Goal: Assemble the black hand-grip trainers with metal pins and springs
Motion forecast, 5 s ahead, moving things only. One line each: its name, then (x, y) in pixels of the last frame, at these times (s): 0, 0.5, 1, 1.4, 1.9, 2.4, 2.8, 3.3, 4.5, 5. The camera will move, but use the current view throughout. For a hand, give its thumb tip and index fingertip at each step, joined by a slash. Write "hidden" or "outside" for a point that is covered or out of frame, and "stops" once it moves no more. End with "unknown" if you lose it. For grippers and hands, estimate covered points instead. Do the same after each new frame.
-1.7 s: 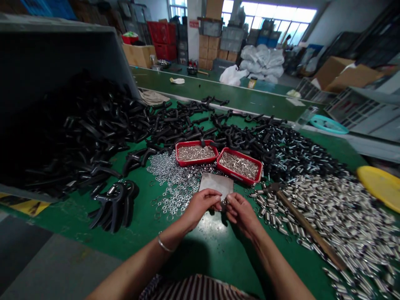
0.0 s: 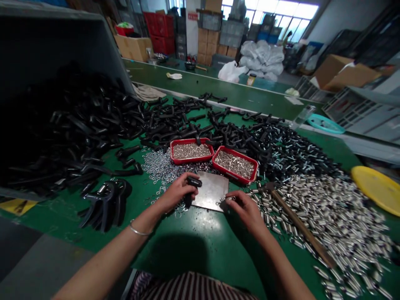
black plastic grip handle: (191, 187) (214, 200) (208, 206) (213, 180) (215, 185) (216, 186) (212, 185) (213, 189) stops
silver metal spring: (223, 201) (226, 194) (214, 186) (209, 170) (215, 173) (213, 172) (209, 168) (210, 169) (217, 175) (216, 176)
left hand: (196, 189)/(197, 179) (222, 198)/(219, 189) (218, 189)/(217, 195) (219, 170)/(218, 174) (218, 175)/(218, 176) (219, 173)/(220, 176) (218, 168)/(217, 172) (217, 168)/(220, 172) (219, 175)/(223, 175) (217, 175)/(219, 178)
right hand: (228, 200)/(227, 198) (231, 194)/(232, 192) (233, 208)/(233, 209) (234, 207)/(234, 209) (222, 182)/(220, 183) (228, 193)/(225, 184) (259, 179)/(261, 178) (236, 191)/(234, 184) (224, 184)/(215, 197) (219, 189)/(222, 194)

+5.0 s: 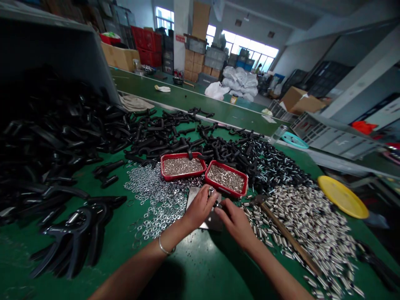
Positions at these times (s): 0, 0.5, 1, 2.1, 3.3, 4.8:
wooden-handled hammer: (288, 233) (288, 233) (287, 232) (268, 240) (263, 240) (257, 219)
black plastic grip handle: (211, 205) (203, 208) (198, 206) stops
silver metal spring: (211, 193) (213, 200) (212, 205) stops
left hand: (215, 193)/(216, 195) (212, 204)/(211, 205) (219, 174)/(220, 177) (212, 189)/(214, 187) (218, 172)/(219, 172) (221, 228)/(223, 223)
right hand: (218, 208)/(220, 212) (218, 221)/(215, 220) (279, 224)/(273, 222) (264, 232)/(264, 234) (260, 230)/(259, 229) (249, 222)/(246, 220)

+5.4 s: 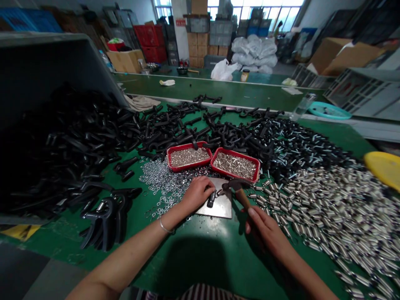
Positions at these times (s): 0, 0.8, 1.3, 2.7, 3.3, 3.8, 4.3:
wooden-handled hammer: (251, 213) (250, 212) (248, 205) (265, 213) stops
black plastic grip handle: (208, 195) (207, 197) (208, 196) (226, 216) (227, 218) (225, 214) (222, 207)
black plastic grip handle: hidden hidden hidden (199, 202) (218, 208) (217, 205) (210, 213)
silver metal spring: (221, 193) (221, 193) (219, 189) (224, 201) (228, 189) (227, 192) (220, 192)
left hand: (214, 187)/(213, 190) (210, 209)/(212, 180) (216, 207)/(205, 182) (210, 185)/(211, 191) (223, 189)/(222, 198) (218, 197)/(216, 198) (219, 207)/(211, 194)
right hand: (250, 209)/(242, 213) (245, 204)/(242, 214) (239, 202)/(238, 196) (228, 192)/(230, 201) (227, 191)/(227, 196) (224, 195)/(223, 200) (221, 190)/(220, 189)

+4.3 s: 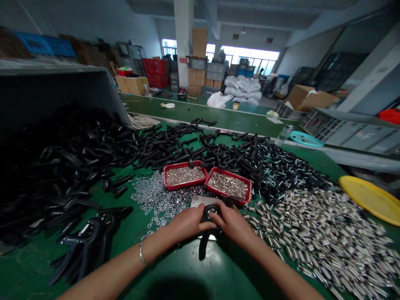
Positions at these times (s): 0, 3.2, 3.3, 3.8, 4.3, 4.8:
black plastic grip handle: (216, 228) (211, 228) (211, 228) (206, 229) stops
black plastic grip handle: (205, 234) (206, 217) (206, 217) (207, 212) stops
left hand: (214, 228)/(205, 214) (232, 177)/(227, 181) (221, 183)/(218, 182) (204, 212)/(203, 214) (206, 211)/(206, 214) (206, 210)/(207, 213)
right hand: (216, 210)/(215, 208) (244, 186)/(238, 187) (242, 184)/(236, 183) (228, 195)/(228, 197) (218, 204)/(219, 207) (218, 205)/(220, 209)

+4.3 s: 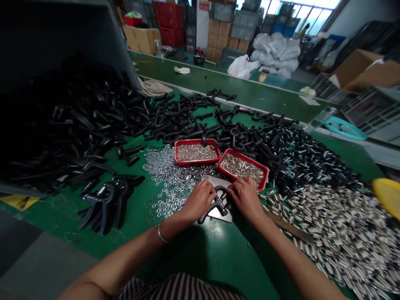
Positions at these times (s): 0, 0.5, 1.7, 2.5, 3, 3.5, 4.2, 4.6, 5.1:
wooden-handled hammer: (273, 218) (273, 218) (261, 215) (317, 242) stops
red-handled screwdriver: (249, 219) (249, 219) (249, 219) (245, 211) (239, 188) (231, 184) (243, 180) hidden hidden
black plastic grip handle: (216, 193) (216, 193) (219, 198) (224, 213) stops
silver metal spring: (223, 196) hidden hidden (217, 191) stops
left hand: (216, 193)/(215, 195) (216, 192)/(216, 195) (217, 214)/(223, 201) (215, 208)/(214, 193) (214, 203)/(214, 191) (214, 203)/(214, 190) (215, 203)/(215, 191) (195, 155)/(197, 155) (191, 150)/(191, 151)
right hand: (228, 188)/(229, 191) (229, 189)/(230, 193) (251, 210)/(249, 207) (246, 213)/(247, 212) (240, 187)/(239, 186) (229, 182)/(229, 182) (243, 176)/(233, 183) (247, 194)/(245, 191) (201, 154)/(201, 154)

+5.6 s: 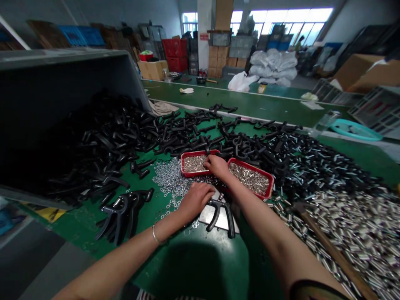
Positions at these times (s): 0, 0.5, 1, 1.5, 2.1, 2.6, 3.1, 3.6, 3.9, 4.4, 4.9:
wooden-handled hammer: (331, 250) (331, 250) (331, 250) (331, 250) (331, 250) (336, 254) (299, 243) (256, 231) (254, 228) (258, 242) (257, 241)
left hand: (214, 192)/(215, 194) (223, 203)/(221, 204) (220, 205)/(220, 203) (218, 204)/(222, 202) (214, 291)/(211, 289) outside (206, 258)/(206, 260) (199, 235)/(197, 233) (191, 222)/(194, 219) (224, 189)/(227, 191) (224, 192)/(225, 193)
right hand: (206, 164)/(206, 164) (224, 172)/(223, 173) (235, 205)/(234, 208) (225, 205)/(223, 206) (226, 210)/(222, 208) (318, 239)/(319, 233) unknown

